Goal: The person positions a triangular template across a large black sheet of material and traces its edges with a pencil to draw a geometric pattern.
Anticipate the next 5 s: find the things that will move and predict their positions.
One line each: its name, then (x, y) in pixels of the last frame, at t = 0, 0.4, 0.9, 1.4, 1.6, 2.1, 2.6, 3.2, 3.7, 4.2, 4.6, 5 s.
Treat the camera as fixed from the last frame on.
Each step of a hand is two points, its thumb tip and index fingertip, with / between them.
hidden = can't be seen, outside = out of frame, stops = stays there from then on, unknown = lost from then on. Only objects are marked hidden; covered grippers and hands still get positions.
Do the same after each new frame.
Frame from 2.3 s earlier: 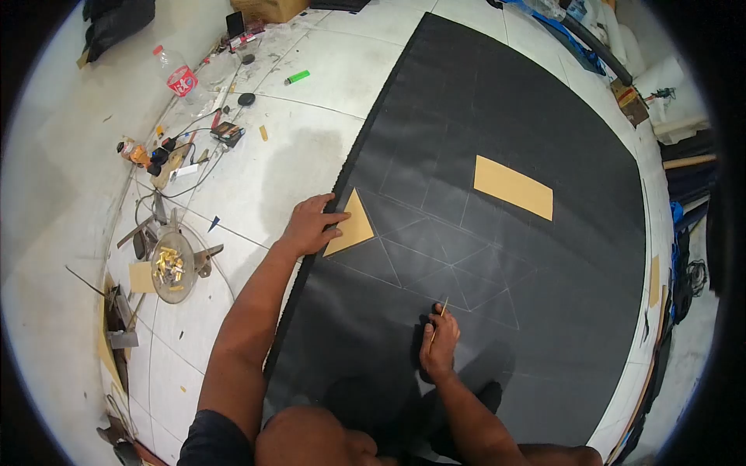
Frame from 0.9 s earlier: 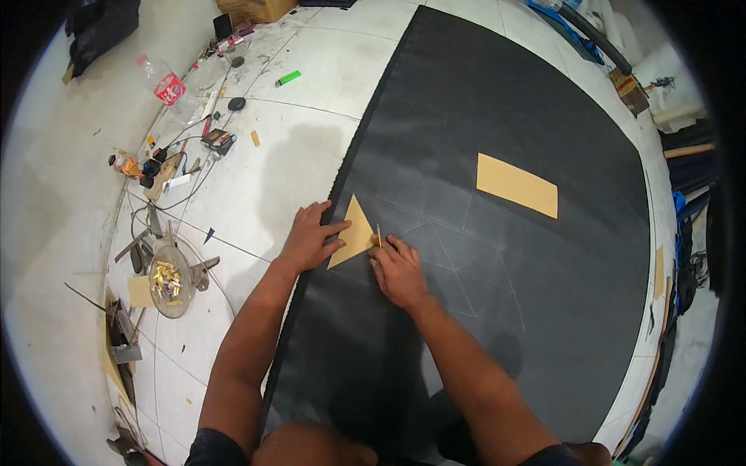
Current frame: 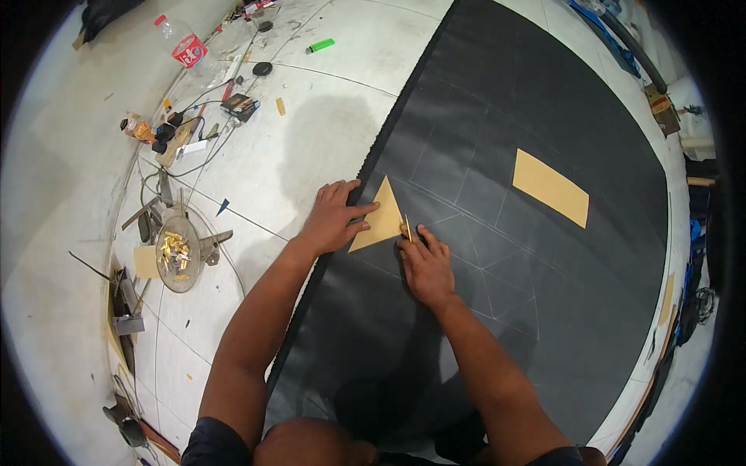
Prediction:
tan triangular template: (381, 220) (382, 220) (382, 219) (386, 207) (382, 212) (382, 210) (385, 205) (381, 214) (375, 221) (385, 210) (382, 260) (411, 309)
thin yellow pencil: (408, 230) (409, 230) (408, 228) (409, 228) (411, 225) (368, 231) (361, 234) (401, 167) (389, 184) (511, 219) (615, 361) hidden
left hand: (366, 226)/(376, 207) (367, 227)/(376, 207) (367, 228)/(376, 207) (381, 235)/(384, 226) (391, 247)/(389, 229) (408, 257)/(403, 230) (406, 256)/(402, 230) (399, 253)/(386, 222) (402, 257)/(390, 224) (393, 252)/(389, 223) (384, 282)/(383, 247) (410, 356)/(399, 318)
right hand: (403, 256)/(400, 242) (404, 256)/(402, 242) (404, 255)/(403, 242) (403, 256)/(402, 243) (407, 257)/(403, 238) (359, 229)/(361, 231) (353, 240)/(355, 236) (389, 171)/(395, 172) (382, 186)/(389, 184) (510, 211)/(494, 212) (608, 367)/(605, 360) (551, 352)/(551, 335)

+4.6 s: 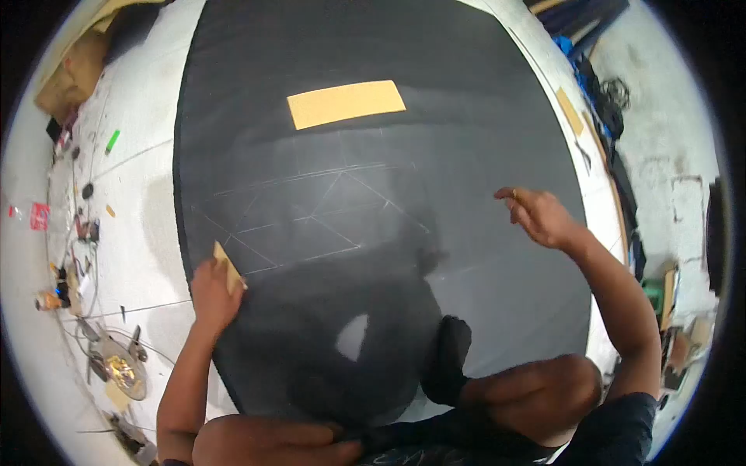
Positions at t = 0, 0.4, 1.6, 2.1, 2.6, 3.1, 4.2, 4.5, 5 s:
tan triangular template: (228, 268) (275, 289) (397, 254) (400, 253) (402, 252) (403, 251) stops
thin yellow pencil: (513, 193) hidden (432, 253) (435, 244) stops
left hand: (242, 283)/(223, 258) (305, 327)/(277, 302) (387, 280)/(380, 260) (396, 277)/(385, 256) (395, 283)/(385, 258) (399, 283)/(387, 256) (402, 278)/(390, 249) (407, 280)/(403, 250) (410, 279)/(407, 250)
right hand: (508, 204)/(502, 200) (436, 234)/(424, 219) (436, 254)/(430, 239) (439, 248)/(432, 233) stops

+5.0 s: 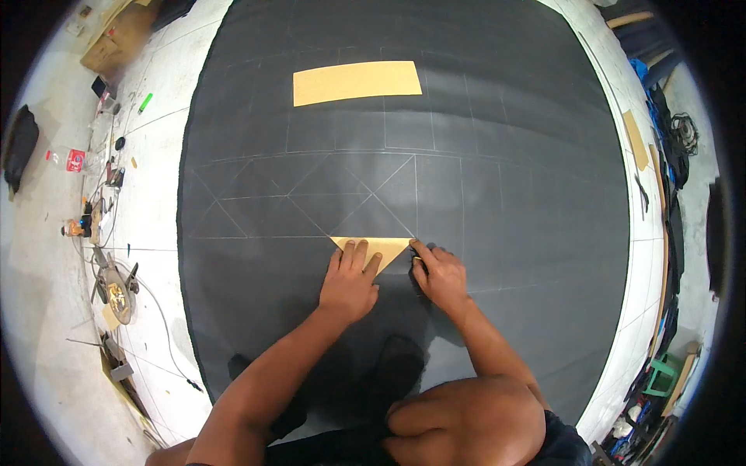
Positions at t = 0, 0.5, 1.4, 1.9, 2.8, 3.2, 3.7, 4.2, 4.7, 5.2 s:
tan triangular template: (375, 249) (378, 248) (355, 251) (342, 244) (399, 246) (399, 246) (388, 248) (385, 249) stops
thin yellow pencil: (416, 259) (417, 257) (336, 242) (348, 245) hidden hidden (381, 282) (382, 281) (417, 241) hidden
left hand: (374, 287)/(378, 254) (372, 277)/(386, 252) (400, 282)/(394, 262) (404, 285)/(396, 262) (397, 241)/(379, 247) (394, 238)/(382, 250) (379, 260)/(383, 253) (369, 268)/(385, 254) stops
right hand: (417, 261)/(415, 241) (418, 260)/(416, 241) (339, 245)/(335, 239) (347, 248)/(345, 243) (369, 272)/(367, 263) (361, 270)/(361, 262) (385, 288)/(383, 281) (387, 285)/(384, 278) (417, 243)/(420, 240) (409, 253)/(414, 247)

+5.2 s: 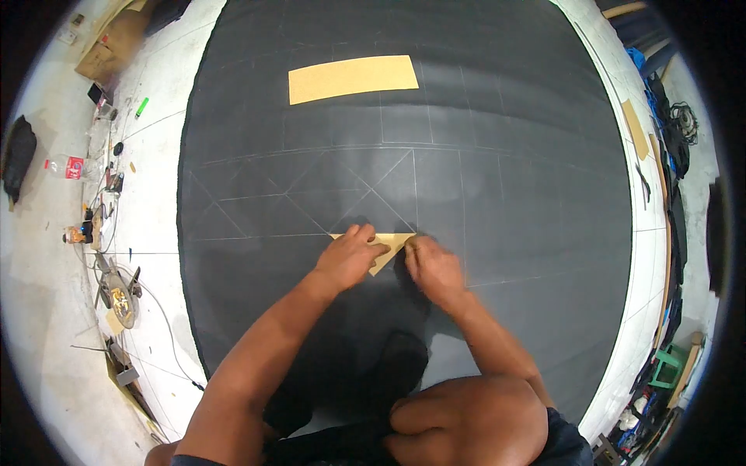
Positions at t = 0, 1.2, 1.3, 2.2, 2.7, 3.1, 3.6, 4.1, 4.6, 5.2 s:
tan triangular template: (382, 247) (328, 256) (328, 256) (331, 256) (331, 256) (330, 256) (330, 255) (330, 255) (342, 260) (342, 262)
thin yellow pencil: hidden (358, 299) (358, 300) (360, 307) (362, 307) (361, 306) (361, 307) (361, 306) (360, 293) (309, 284)
left hand: (373, 265)/(387, 249) (341, 278)/(330, 260) (342, 278)/(331, 259) (347, 278)/(335, 259) (348, 279)/(336, 259) (348, 277)/(335, 258) (348, 275)/(335, 258) (345, 275)/(335, 257) (336, 272)/(336, 264) (338, 246)/(336, 257)
right hand: (409, 249)/(414, 242) (357, 304)/(358, 272) (358, 304)/(357, 272) (359, 311)/(363, 272) (360, 312)/(364, 273) (361, 312)/(364, 273) (360, 311)/(364, 273) (359, 311)/(364, 272) (364, 281)/(366, 278) (299, 285)/(296, 276)

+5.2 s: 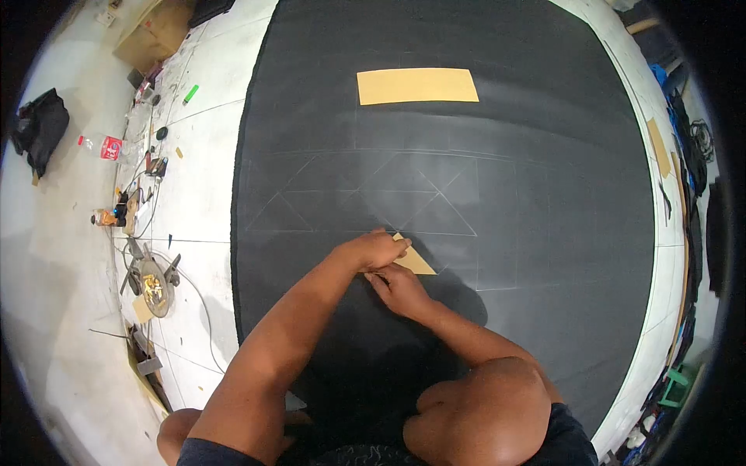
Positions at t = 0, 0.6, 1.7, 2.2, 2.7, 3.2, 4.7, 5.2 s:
tan triangular template: (409, 260) (403, 260) (367, 265) (397, 240) (395, 252) (378, 257) (348, 253) (325, 251)
thin yellow pencil: (379, 278) (423, 272) (383, 251) (367, 261) (405, 226) hidden hidden hidden
left hand: (409, 243)/(401, 255) (410, 246)/(399, 249) (420, 290)/(406, 257) (422, 292)/(410, 262) (421, 295)/(401, 258) (419, 298)/(402, 261) (230, 295)/(229, 278) (300, 270)/(314, 250)
right hand: (369, 279)/(365, 271) (418, 276)/(418, 267) (378, 253)/(374, 249) (363, 267)/(360, 262) (404, 229)/(401, 226) (398, 239)/(395, 234) (447, 289)/(437, 279) (579, 273)/(572, 261)

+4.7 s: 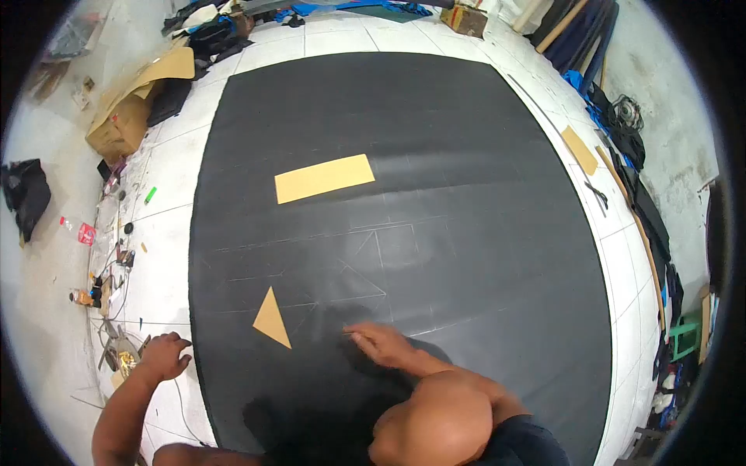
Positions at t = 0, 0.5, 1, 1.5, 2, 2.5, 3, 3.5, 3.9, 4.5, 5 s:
thin yellow pencil: hidden hidden (352, 254) (325, 320) (318, 318) (318, 317) (318, 317) (317, 317) (318, 316) (340, 310) (286, 354)
left hand: (190, 359)/(189, 346) (246, 342)/(254, 324) (272, 353)/(271, 335) (280, 345)/(275, 323) (284, 348)/(278, 324) (285, 349)/(278, 323) (285, 348)/(279, 323) (284, 347)/(278, 323) (285, 348)/(280, 323) (286, 330)/(287, 320) (289, 305)/(288, 311)
right hand: (354, 337)/(347, 332) (444, 295)/(443, 288) (355, 280)/(357, 267) (309, 342)/(315, 336) (299, 335)/(307, 332) (300, 336)/(308, 334) (301, 336)/(309, 335) (300, 335)/(308, 335) (301, 336)/(308, 334) (321, 334)/(321, 320) (274, 349)/(276, 339)

